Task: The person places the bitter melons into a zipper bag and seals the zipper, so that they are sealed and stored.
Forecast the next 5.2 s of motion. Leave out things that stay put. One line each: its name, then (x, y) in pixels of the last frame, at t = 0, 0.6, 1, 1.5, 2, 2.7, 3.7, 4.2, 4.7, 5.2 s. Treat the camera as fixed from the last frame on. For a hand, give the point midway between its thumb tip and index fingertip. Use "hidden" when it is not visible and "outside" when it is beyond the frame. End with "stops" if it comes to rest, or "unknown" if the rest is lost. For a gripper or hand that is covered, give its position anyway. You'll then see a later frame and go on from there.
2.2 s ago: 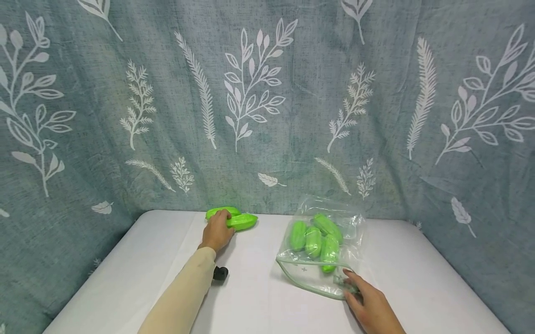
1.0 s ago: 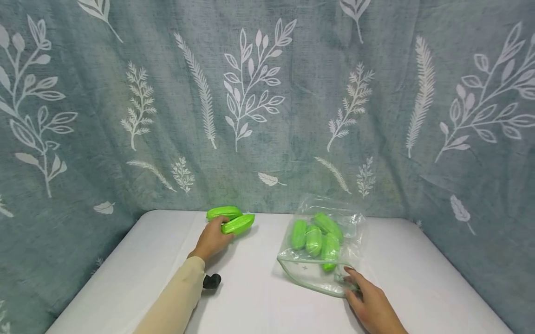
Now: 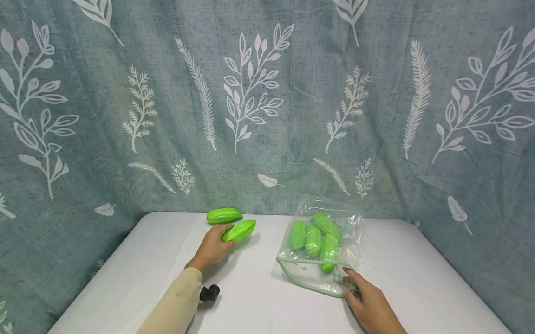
green bitter melon: (238, 232) (242, 236) (242, 239) (245, 240) (249, 246) (245, 250) (250, 265) (262, 281) (276, 284) (286, 286)
left hand: (243, 230) (246, 234) (248, 231) (251, 234) (256, 243) (252, 249) (256, 261) (268, 277) (281, 280) (293, 284)

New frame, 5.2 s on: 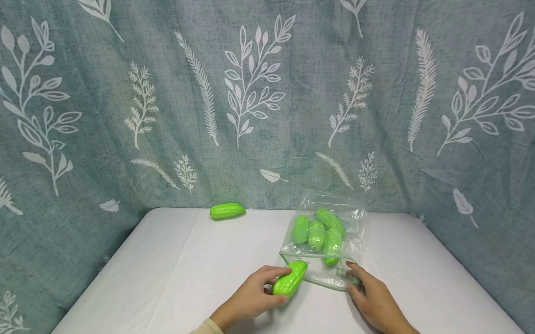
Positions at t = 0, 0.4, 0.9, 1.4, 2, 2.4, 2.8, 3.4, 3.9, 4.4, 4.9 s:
green bitter melon: (289, 280) (294, 280) (298, 277) (304, 275) (308, 274) (310, 272) (312, 269) (312, 264) stops
left hand: (296, 278) (301, 279) (306, 277) (312, 274) (316, 274) (317, 272) (319, 271) (317, 266) (314, 271) (321, 289) (322, 290)

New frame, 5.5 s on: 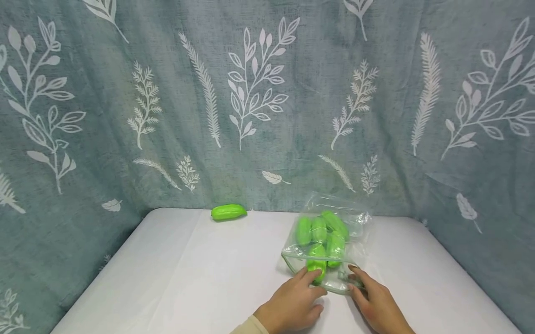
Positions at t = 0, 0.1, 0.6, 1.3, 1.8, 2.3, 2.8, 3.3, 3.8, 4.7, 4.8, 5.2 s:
green bitter melon: (317, 262) (317, 262) (315, 259) (316, 256) (316, 255) (315, 253) stops
left hand: (328, 293) (329, 294) (328, 291) (328, 290) (327, 287) (329, 289) (327, 287) (325, 282) (325, 280) (318, 282) (314, 278) (288, 263)

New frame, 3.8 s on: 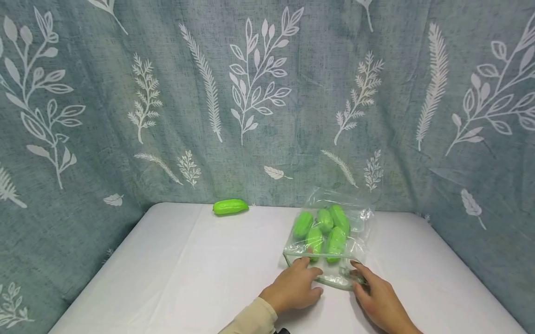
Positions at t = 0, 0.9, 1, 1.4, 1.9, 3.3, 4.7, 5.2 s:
left hand: (327, 276) (320, 278) (316, 274) (290, 259) (262, 244) (233, 215) (227, 203) (231, 204)

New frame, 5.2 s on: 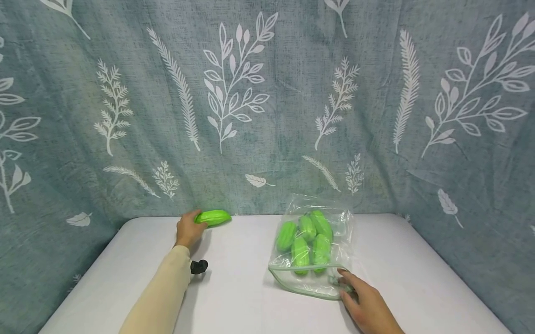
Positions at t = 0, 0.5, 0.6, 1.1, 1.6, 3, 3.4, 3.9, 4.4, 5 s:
green bitter melon: (212, 218) (213, 219) (213, 219) (211, 218) (211, 219) (227, 243) (231, 250) (238, 260) (249, 269) (255, 278)
left hand: (212, 214) (214, 216) (214, 217) (210, 217) (212, 219) (230, 241) (234, 247) (241, 256) (253, 263) (256, 272)

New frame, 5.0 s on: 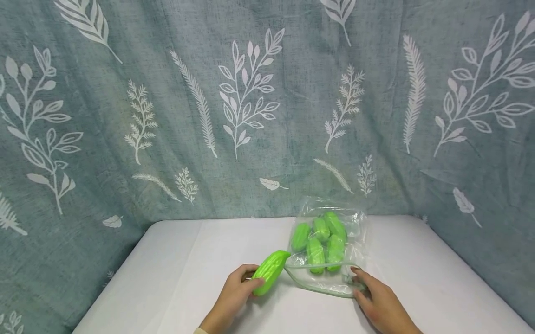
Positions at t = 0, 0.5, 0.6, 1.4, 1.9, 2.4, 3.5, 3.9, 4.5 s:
green bitter melon: (269, 273) (277, 283) (279, 285) (292, 290) (300, 288) (306, 286) (311, 285) stops
left hand: (270, 269) (276, 274) (279, 275) (294, 286) (301, 287) (309, 284) (314, 283) (314, 282) (318, 285)

